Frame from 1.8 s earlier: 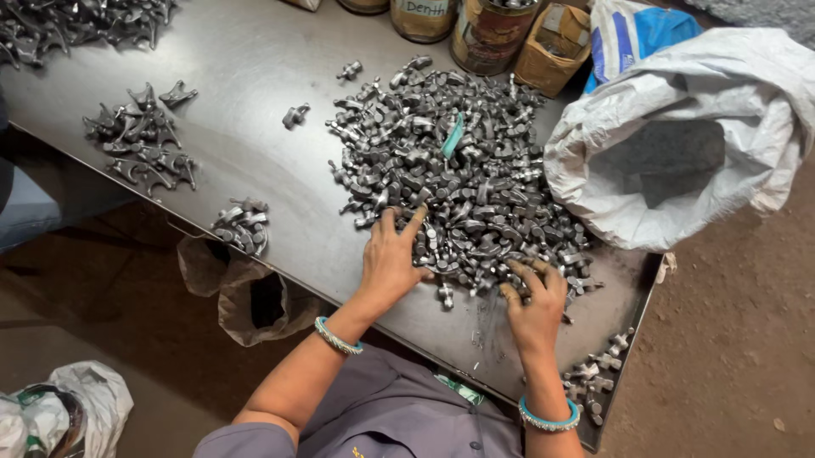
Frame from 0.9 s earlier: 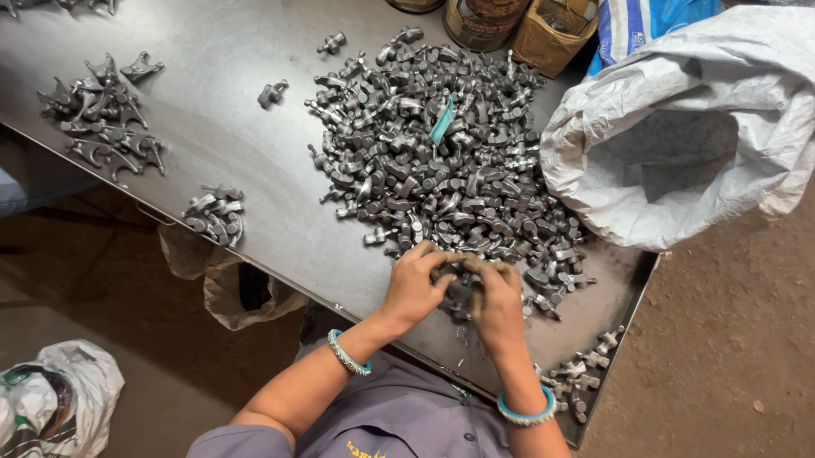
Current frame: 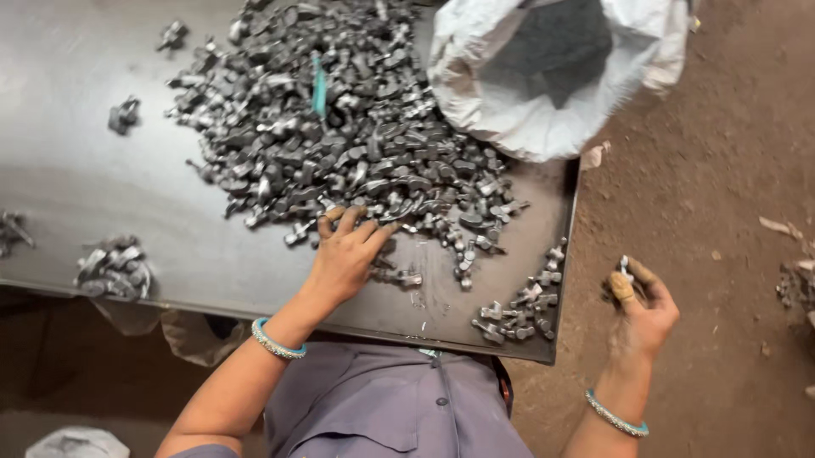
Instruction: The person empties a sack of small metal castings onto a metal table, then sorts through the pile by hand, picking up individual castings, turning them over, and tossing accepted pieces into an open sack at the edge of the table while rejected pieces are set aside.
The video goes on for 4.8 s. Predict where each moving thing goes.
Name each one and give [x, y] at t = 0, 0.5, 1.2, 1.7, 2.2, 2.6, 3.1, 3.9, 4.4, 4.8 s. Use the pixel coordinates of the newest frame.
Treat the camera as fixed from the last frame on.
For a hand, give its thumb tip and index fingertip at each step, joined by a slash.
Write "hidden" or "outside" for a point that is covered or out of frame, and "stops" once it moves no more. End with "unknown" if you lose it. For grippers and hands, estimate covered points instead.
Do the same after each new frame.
small metal rocker casting: hidden hidden hidden hidden [435, 267] [475, 264] [437, 284] [255, 283] [225, 284] [225, 284]
small metal rocker casting: hidden hidden [426, 251] [407, 266] [374, 261] [406, 274] [410, 271] [418, 267] [418, 267] hidden
left hand: [366, 247]/[391, 225] [386, 240]/[384, 225] [399, 240]/[409, 254] [387, 235]/[404, 255] [381, 274]/[370, 250] [411, 283]/[403, 261] [415, 249]/[436, 262] [279, 270]/[249, 275] [345, 242]/[341, 248] [425, 256]/[439, 276]
right hand: [614, 273]/[625, 258] [581, 314]/[590, 314] [447, 250]/[443, 232] [433, 275]/[435, 257] [432, 278]/[444, 258] [477, 277]/[467, 271] [454, 287]/[448, 272] [459, 241]/[476, 217] [495, 263]/[493, 242] [458, 299]/[476, 275]

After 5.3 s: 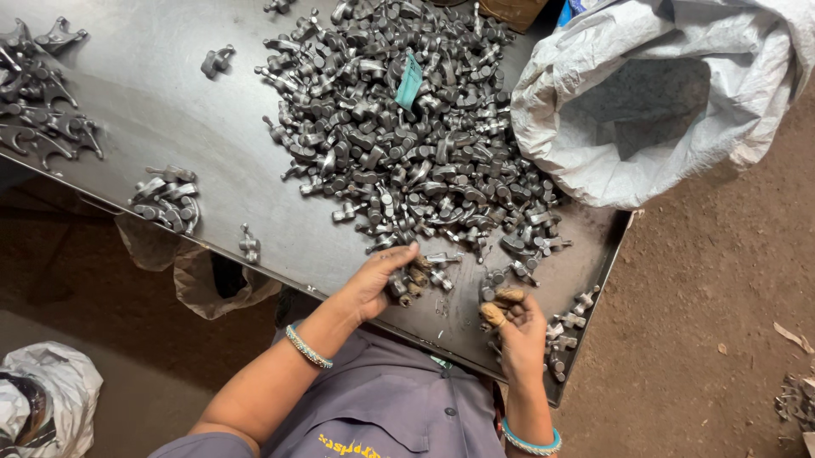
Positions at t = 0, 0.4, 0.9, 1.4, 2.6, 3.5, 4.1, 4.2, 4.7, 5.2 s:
handful of metal castings: [400, 284] [435, 310] [421, 291] [449, 304] [625, 87] stops
left hand: [413, 245]/[420, 257] [441, 267]/[456, 292] [424, 253]/[436, 268] [467, 279]/[473, 282] [448, 287]/[448, 267] [428, 268]/[428, 247] [451, 269]/[449, 264] [450, 265]/[453, 270] [431, 267]/[441, 256] [441, 275]/[450, 259]
right hand: [488, 305]/[499, 291] [474, 297]/[495, 285] [503, 291]/[513, 276] [486, 296]/[490, 284] [495, 296]/[502, 278] [477, 266]/[504, 249] [503, 297]/[503, 289] [496, 294]/[490, 287] [468, 290]/[471, 273] [485, 303]/[491, 290]

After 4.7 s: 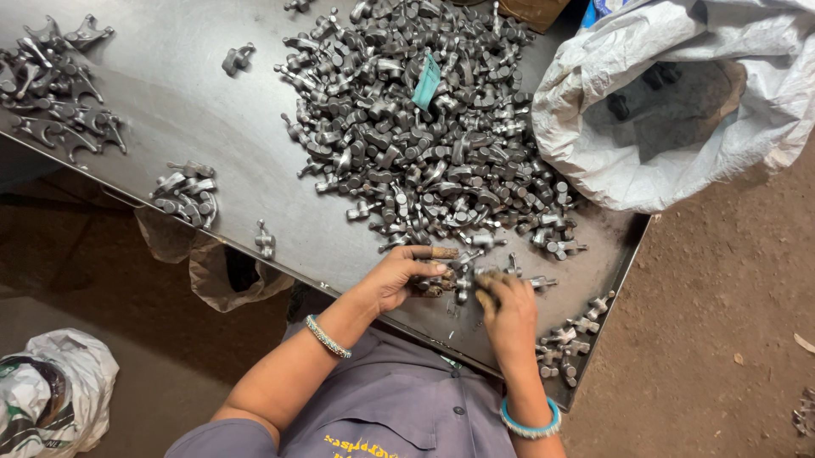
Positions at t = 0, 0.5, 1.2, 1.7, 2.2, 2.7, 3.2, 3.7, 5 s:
handful of metal castings: [433, 281] [444, 286] [446, 304] [436, 290] [438, 291] [446, 299] [446, 304] [436, 295] [439, 281]
small metal rocker casting: [512, 266] [512, 266] [512, 266] [511, 275] [513, 306] [509, 303] [500, 305] hidden hidden
small metal rocker casting: [541, 282] [541, 282] [541, 282] [541, 282] [541, 282] [541, 282] [541, 282] [543, 284] [516, 265]
left hand: [441, 267]/[451, 256] [450, 275]/[460, 260] [462, 276]/[472, 283] [442, 255]/[453, 270] [450, 258]/[455, 273] [459, 270]/[468, 282] [459, 273]/[474, 283] [441, 260]/[455, 277] [436, 254]/[454, 259]
right hand: [478, 292]/[481, 274] [494, 305]/[501, 292] [512, 302]/[498, 297] [497, 281]/[524, 272] [526, 306]/[516, 293] [520, 310]/[518, 292] [493, 314]/[515, 297] [529, 294]/[551, 281] [515, 282]/[536, 253]

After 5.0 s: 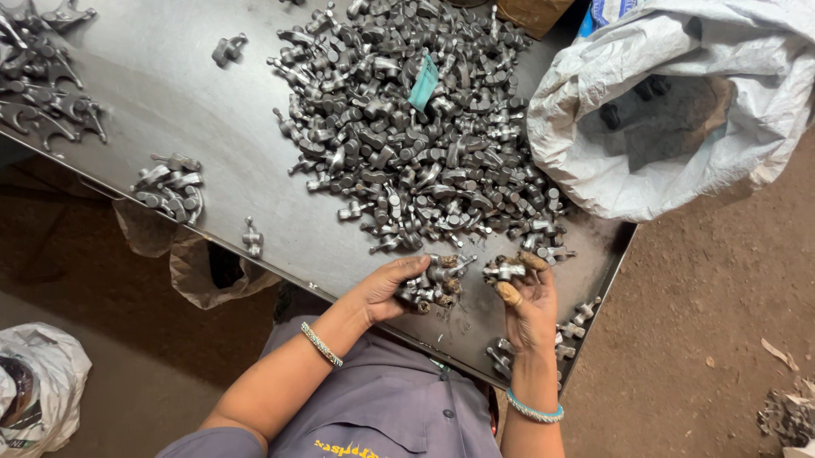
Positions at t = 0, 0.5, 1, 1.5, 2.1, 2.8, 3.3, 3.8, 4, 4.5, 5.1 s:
handful of metal castings: [428, 285] [439, 298] [513, 238] [645, 102] stops
small metal rocker casting: [504, 271] [477, 300] hidden hidden hidden hidden hidden hidden hidden hidden hidden
small metal rocker casting: hidden hidden hidden [491, 281] [499, 285] [453, 301] [285, 266] stops
small metal rocker casting: hidden hidden [453, 295] [453, 295] [457, 283] [461, 279] [462, 277] [440, 286] [399, 276] hidden hidden
left hand: [426, 258]/[443, 263] [440, 273]/[455, 278] [522, 208]/[529, 212] [534, 240]/[541, 205] [460, 299]/[463, 264] [441, 299]/[440, 290] [287, 262]/[284, 252] [422, 261]/[434, 272] [403, 239]/[410, 250] [382, 257]/[361, 212] [433, 283]/[421, 265]
right hand: [503, 288]/[524, 260] [485, 295]/[480, 288] [472, 293]/[464, 268] [487, 295]/[506, 284] [517, 291]/[526, 276] [466, 310]/[467, 298] [459, 289]/[479, 279] [459, 294]/[453, 281] [426, 275]/[438, 256] [412, 263]/[412, 232] [491, 310]/[492, 285]

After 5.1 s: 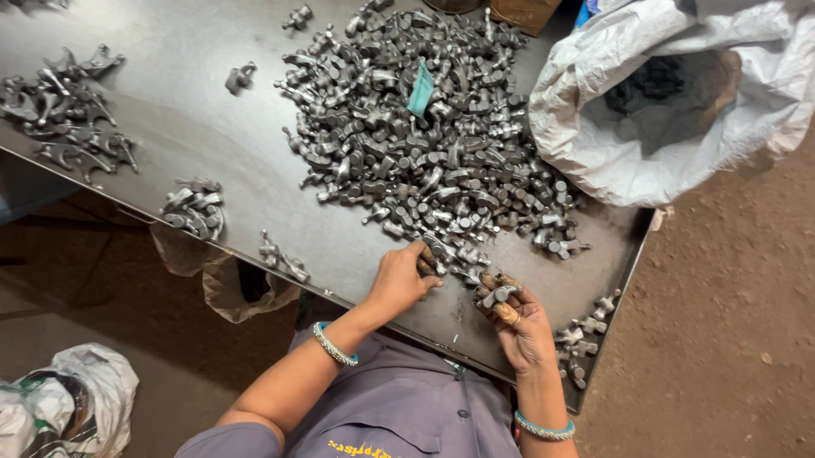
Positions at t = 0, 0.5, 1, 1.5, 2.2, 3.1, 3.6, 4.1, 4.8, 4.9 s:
handful of metal castings: hidden hidden [413, 281] [429, 283] [442, 295] [420, 276] [444, 300] [416, 276] [470, 313] [480, 301]
left hand: [443, 282]/[429, 264] [472, 286]/[460, 279] [436, 258]/[439, 260] [449, 278]/[449, 266] [464, 286]/[466, 280] [427, 241]/[431, 253] [446, 255]/[466, 279] [419, 246]/[429, 249] [487, 283]/[495, 289] [496, 272]/[503, 278]
right hand: [503, 306]/[504, 281] [511, 312]/[515, 293] [489, 291]/[500, 266] [486, 312]/[512, 294] [530, 307]/[517, 298] [491, 312]/[503, 297] [487, 297]/[491, 288] [497, 286]/[505, 267] [495, 297]/[501, 282] [519, 285]/[529, 271]

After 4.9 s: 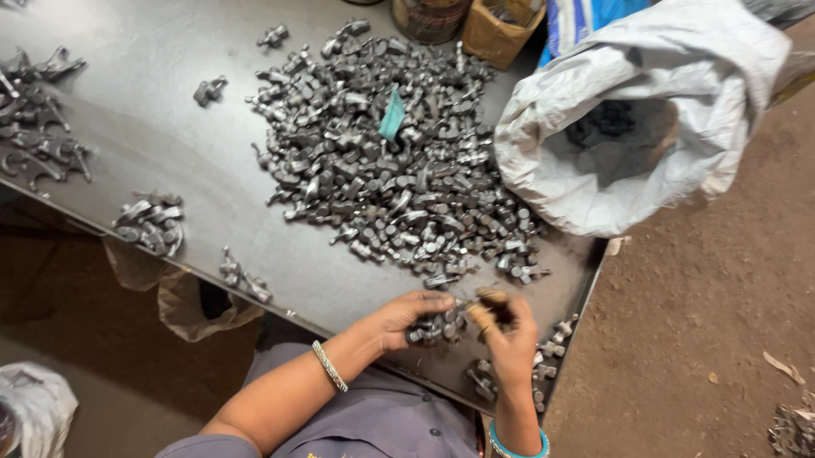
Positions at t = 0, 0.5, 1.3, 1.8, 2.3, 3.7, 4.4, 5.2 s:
handful of metal castings: [437, 327] [598, 125] stops
small metal rocker casting: hidden hidden [441, 323] [406, 292] hidden [404, 330] [398, 282] [401, 310]
small metal rocker casting: hidden hidden hidden hidden hidden [448, 298] [468, 321] [478, 324]
left hand: [451, 299]/[459, 304] [575, 188]/[573, 154] [423, 316]/[427, 307] [389, 286]/[395, 274] [412, 289]/[413, 245] [416, 292]/[425, 311] [416, 293]/[413, 261] [412, 277]/[438, 285]
right hand: [474, 312]/[484, 298] [466, 290]/[474, 280] [457, 323]/[450, 314] [424, 296]/[442, 281] [450, 294]/[457, 281] [433, 351]/[439, 330] [472, 330]/[480, 313] [493, 328]/[480, 314]

